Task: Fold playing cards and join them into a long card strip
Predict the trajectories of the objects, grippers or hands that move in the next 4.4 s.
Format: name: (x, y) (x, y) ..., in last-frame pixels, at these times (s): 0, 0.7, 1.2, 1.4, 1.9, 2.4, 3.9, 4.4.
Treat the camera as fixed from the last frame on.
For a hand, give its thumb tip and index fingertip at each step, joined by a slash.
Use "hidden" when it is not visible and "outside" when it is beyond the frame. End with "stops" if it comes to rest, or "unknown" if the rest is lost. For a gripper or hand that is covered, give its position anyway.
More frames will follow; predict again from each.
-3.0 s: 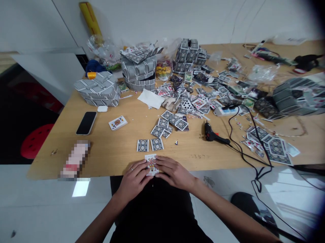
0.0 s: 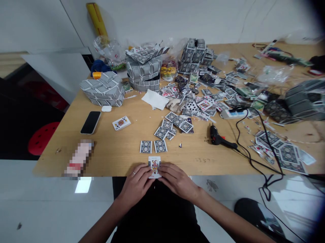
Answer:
left hand: (153, 178)/(155, 174) (152, 177)/(154, 176) (152, 177)/(155, 176) (153, 178)/(154, 176) (153, 175)/(155, 175) (155, 172)/(155, 174) stops
right hand: (160, 180)/(155, 174) (161, 179)/(155, 176) (161, 179)/(155, 176) (161, 178)/(157, 171) (161, 178)/(154, 174) (162, 171)/(156, 167) (159, 168)/(156, 171) (158, 173)/(153, 170)

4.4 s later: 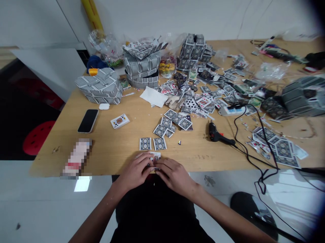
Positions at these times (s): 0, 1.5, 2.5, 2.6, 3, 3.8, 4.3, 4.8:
white face playing card with black patterned back: (155, 161) (156, 169) (158, 168) (158, 169) (159, 170) (159, 170) (158, 163) (159, 163)
left hand: (153, 167)/(154, 167) (153, 179)/(156, 175) (155, 159)/(155, 163) (155, 158)/(154, 162) (151, 168)/(159, 166) (154, 171)/(159, 168) (154, 158)/(154, 157) (154, 158)/(154, 157)
right hand: (158, 171)/(153, 168) (166, 179)/(157, 176) (161, 161)/(160, 162) (161, 161)/(160, 163) (161, 161)/(157, 163) (167, 172)/(161, 169) (163, 161)/(159, 155) (165, 156)/(161, 156)

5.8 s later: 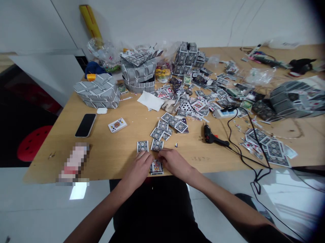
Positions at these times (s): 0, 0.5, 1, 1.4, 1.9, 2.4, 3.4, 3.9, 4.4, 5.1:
white face playing card with black patterned back: (156, 166) (158, 169) (157, 169) (157, 169) (158, 169) (159, 168) (157, 167) (157, 168) (159, 172) (156, 162)
left hand: (150, 161)/(152, 165) (152, 166)/(157, 162) (150, 171)/(157, 164) (157, 173)/(158, 165) (154, 169)/(157, 164) (156, 169)/(157, 164) (152, 178)/(159, 171) (151, 176)/(158, 171) (156, 181)/(160, 174) (153, 165)/(150, 156)
right hand: (165, 158)/(161, 163) (163, 166)/(157, 165) (165, 168)/(157, 166) (165, 172)/(155, 165) (161, 173)/(154, 165) (161, 173)/(155, 161) (161, 175)/(155, 164) (161, 177)/(156, 168) (163, 178)/(159, 172) (159, 159)/(159, 152)

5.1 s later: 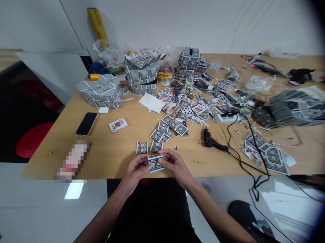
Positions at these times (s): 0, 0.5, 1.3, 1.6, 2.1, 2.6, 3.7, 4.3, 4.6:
white face playing card with black patterned back: (155, 163) (157, 159) (158, 161) (158, 160) (162, 165) (160, 168) (163, 159) (160, 162) (159, 163)
red and blue picture playing card: hidden hidden hidden hidden (158, 166) (154, 168) (147, 165) (142, 157) (140, 157)
left hand: (152, 166)/(150, 157) (151, 163)/(147, 154) (158, 170)/(154, 154) (158, 171)/(154, 154) (158, 174)/(157, 155) (153, 175)/(155, 157) (151, 170)/(149, 157) (149, 157)/(148, 152) (147, 156)/(148, 153)
right hand: (158, 160)/(158, 153) (161, 158)/(163, 151) (156, 170)/(157, 152) (156, 170)/(157, 152) (161, 163)/(154, 159) (160, 173)/(155, 160) (163, 162)/(162, 154) (163, 157)/(158, 155) (162, 157)/(157, 157)

